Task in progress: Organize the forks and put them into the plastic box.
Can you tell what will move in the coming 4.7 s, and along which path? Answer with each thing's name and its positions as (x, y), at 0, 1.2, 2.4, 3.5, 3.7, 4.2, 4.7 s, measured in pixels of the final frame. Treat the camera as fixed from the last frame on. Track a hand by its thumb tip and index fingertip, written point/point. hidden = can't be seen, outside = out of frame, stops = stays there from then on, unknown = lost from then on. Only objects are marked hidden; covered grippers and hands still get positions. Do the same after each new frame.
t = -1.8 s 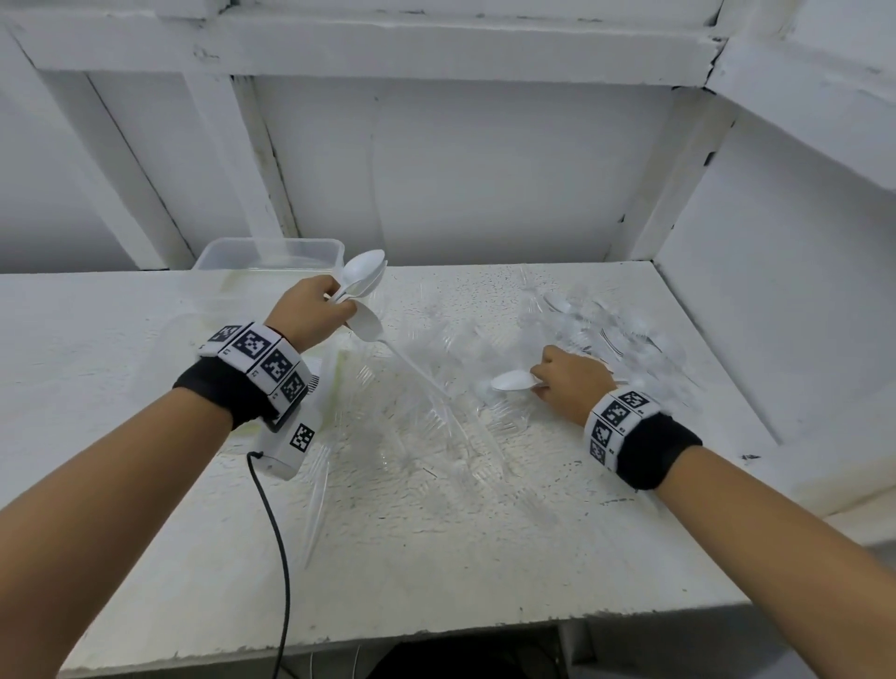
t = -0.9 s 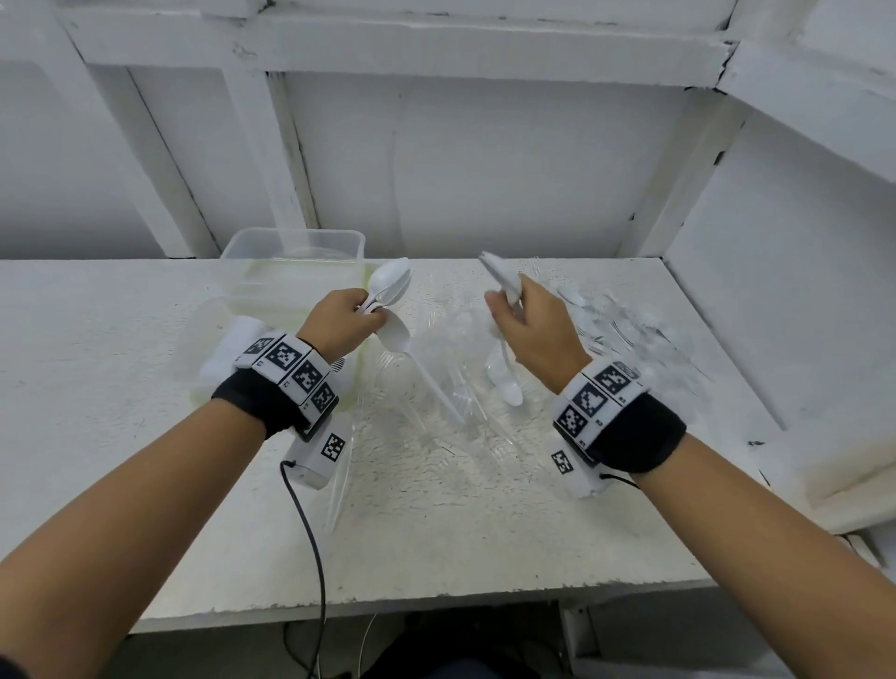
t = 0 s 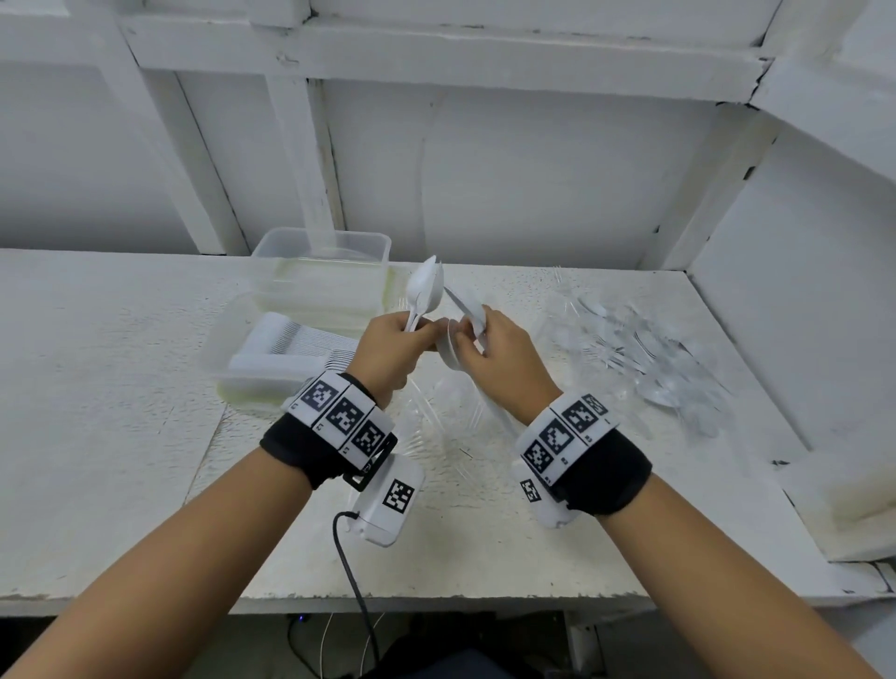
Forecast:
bunch of white plastic spoons: (421, 298) (459, 357) (447, 356) (439, 385) (433, 387) (423, 393) (362, 330)
white plastic spoon: (466, 307) (514, 284) hidden hidden hidden hidden hidden
left hand: (446, 318)/(439, 338) (450, 364)/(488, 370) (455, 346)/(480, 350) (461, 408)/(434, 409) (448, 405)/(434, 404) (423, 395)/(403, 404) (280, 280)/(296, 295)
right hand: (454, 319)/(461, 334) (478, 314)/(475, 314) (474, 335)/(470, 327) (433, 388)/(421, 360) (441, 384)/(429, 363) (436, 405)/(441, 393) (386, 339)/(385, 322)

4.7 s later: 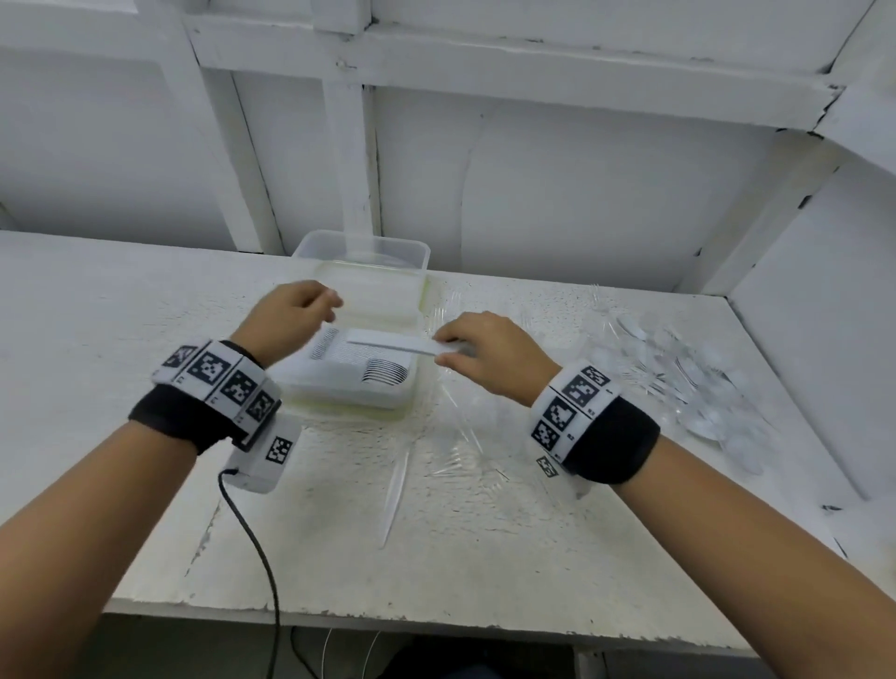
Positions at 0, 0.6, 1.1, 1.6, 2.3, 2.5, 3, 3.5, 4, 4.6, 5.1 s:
bunch of white plastic spoons: (409, 343) (317, 333) (333, 359) hidden hidden hidden hidden hidden hidden hidden hidden
bunch of white plastic cutlery: hidden hidden hidden hidden (570, 422) (568, 425) (502, 326) (434, 305) (472, 312) (565, 345) (536, 355)
white plastic spoon: hidden hidden hidden hidden hidden hidden (566, 403) (566, 397) (631, 364) (723, 345) hidden
left hand: (330, 288)/(344, 303) (256, 326)/(266, 320) (258, 330)/(265, 318) (264, 301)/(265, 299) (565, 408)/(568, 401) (562, 426)/(566, 412) (495, 303)/(497, 319) (440, 289)/(446, 302) (485, 300)/(493, 310) (574, 356)/(562, 368) (536, 368)/(527, 382)
right hand: (433, 354)/(431, 336) (352, 337)/(344, 330) (352, 352)/(353, 352) (377, 301)/(375, 311) (619, 413)/(609, 410) (617, 418)/(607, 419) (588, 393)/(576, 393) (573, 400)/(569, 388) (624, 342)/(634, 361) (746, 311)/(744, 328) (716, 335)/(706, 319)

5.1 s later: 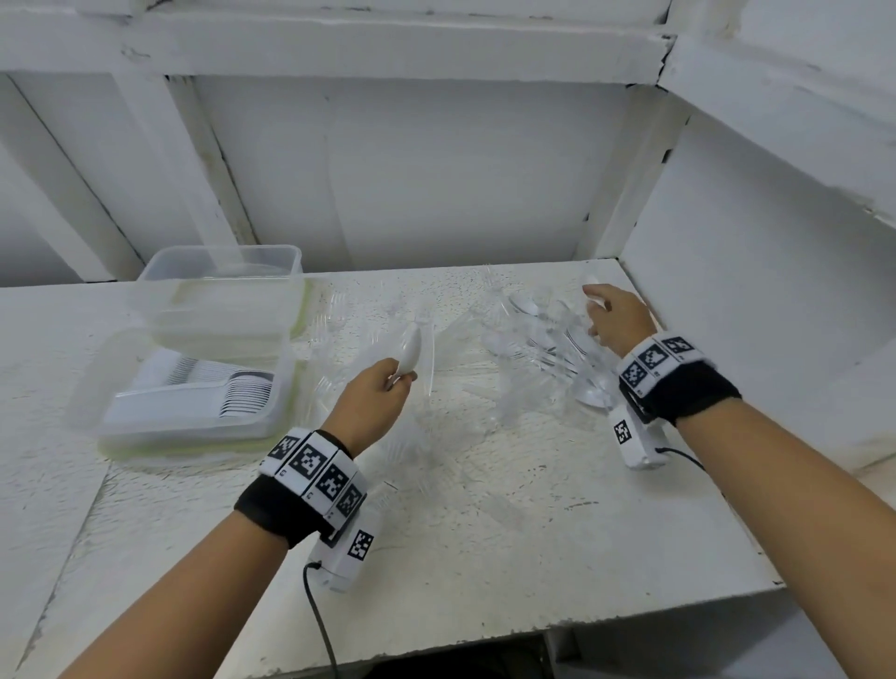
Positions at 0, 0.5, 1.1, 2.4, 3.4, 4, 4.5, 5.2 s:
bunch of white plastic cutlery: (407, 354) (379, 360) (393, 359) (405, 357) (502, 305) (537, 323) (502, 272) (389, 290)
few white plastic spoons: hidden hidden hidden (532, 356) (625, 317) (650, 338) (631, 314) (536, 342)
pile of white plastic cutlery: (556, 350) (548, 350) (481, 388) (542, 393) stops
left hand: (407, 369)/(405, 383) (376, 376)/(387, 384) (390, 373)/(400, 381) (400, 369)/(404, 384) (487, 316)/(485, 328) (528, 336)/(514, 338) (481, 286)/(472, 284) (389, 291)/(391, 293)
right hand: (593, 302)/(585, 286) (563, 347)/(538, 318) (509, 380)/(482, 362) (547, 356)/(551, 368) (631, 326)/(630, 319) (644, 319)/(639, 331) (615, 303)/(608, 328) (541, 375)/(564, 371)

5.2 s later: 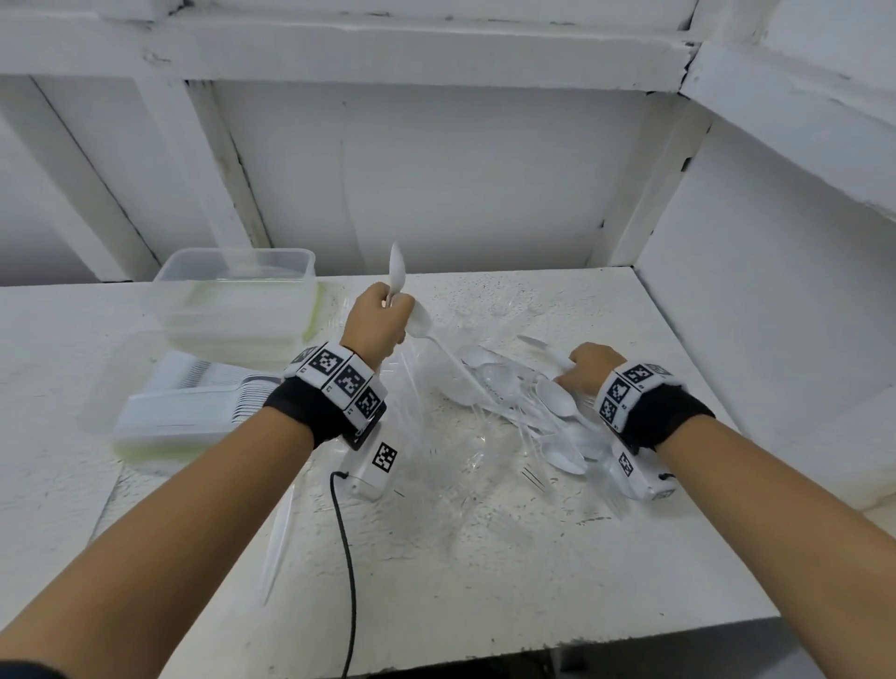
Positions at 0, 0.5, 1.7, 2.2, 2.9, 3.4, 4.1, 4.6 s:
bunch of white plastic cutlery: (403, 297) (387, 332) (574, 357) (541, 332) (382, 324) (345, 374) (377, 401) (390, 407)
few white plastic spoons: (549, 351) (577, 314) (654, 304) (608, 310) (440, 354) (444, 355) (418, 342) (449, 333)
left hand: (403, 298)/(404, 300) (398, 320)/(402, 330) (550, 373)/(540, 370) (526, 336)/(525, 341) (406, 351)/(405, 358) (311, 336)/(375, 373) (377, 374)/(391, 402) (394, 400)/(393, 409)
right hand: (553, 385)/(577, 382) (562, 332)/(570, 343) (626, 312)/(633, 323) (596, 335)/(591, 341) (427, 371)/(427, 387) (424, 362)/(423, 368) (393, 373)/(396, 376) (424, 361)/(427, 366)

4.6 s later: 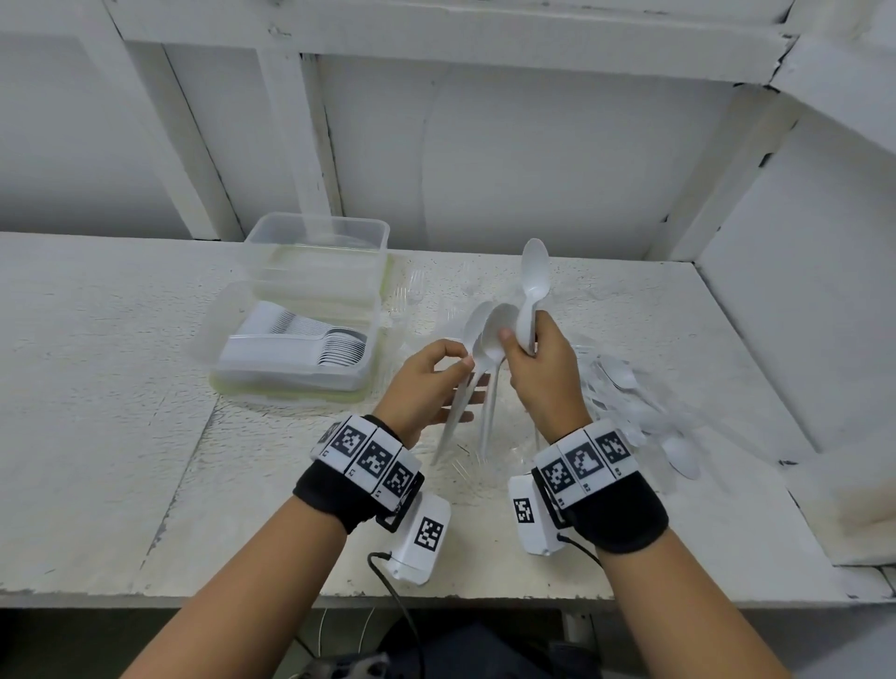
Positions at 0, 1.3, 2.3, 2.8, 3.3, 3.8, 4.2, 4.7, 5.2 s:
bunch of white plastic cutlery: (469, 361) (459, 372) (443, 357) (439, 361) (450, 368) (418, 377) (375, 368) (334, 262) (293, 315)
few white plastic spoons: (531, 297) (503, 311) (479, 344) (470, 325) hidden hidden hidden hidden hidden
left hand: (473, 355)/(473, 363) (462, 369)/(484, 391) (454, 353)/(466, 363) (446, 359)/(461, 366) (454, 367)/(466, 376) (421, 396)/(420, 376) (383, 381)/(374, 359) (289, 323)/(303, 314) (290, 331)/(304, 332)
right hand: (505, 321)/(506, 327) (475, 340)/(481, 321) (453, 348)/(447, 339) (483, 311)/(484, 316) (462, 331)/(471, 315) (429, 378)/(418, 355) (396, 366)/(401, 367) (367, 272)/(369, 267) (307, 312)/(311, 305)

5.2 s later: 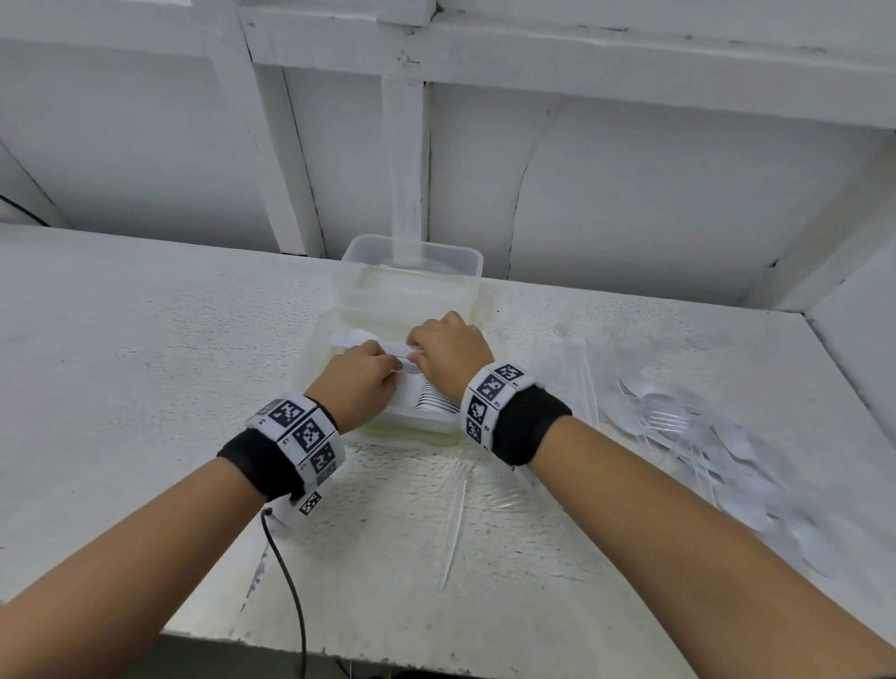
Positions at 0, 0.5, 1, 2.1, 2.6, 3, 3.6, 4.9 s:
bunch of white plastic cutlery: (392, 349) (392, 370) hidden hidden hidden hidden hidden hidden
pile of white plastic cutlery: (717, 459) (717, 459) (717, 459) (775, 462) (799, 462) stops
white plastic utensil: hidden hidden hidden hidden hidden hidden (765, 493) (803, 462)
left hand: (392, 367)/(400, 366) (318, 332)/(311, 308) (318, 334)/(317, 319) (678, 468)/(687, 458) (646, 488)/(651, 463) (627, 480)/(638, 457) (629, 470)/(628, 449) (759, 486)/(757, 437)
right hand: (408, 348)/(408, 339) (417, 358)/(414, 363) (416, 354)/(406, 351) (741, 498)/(738, 472) (755, 489)/(748, 473) (803, 461)/(783, 448) (788, 493)/(773, 480) (795, 460)/(784, 441)

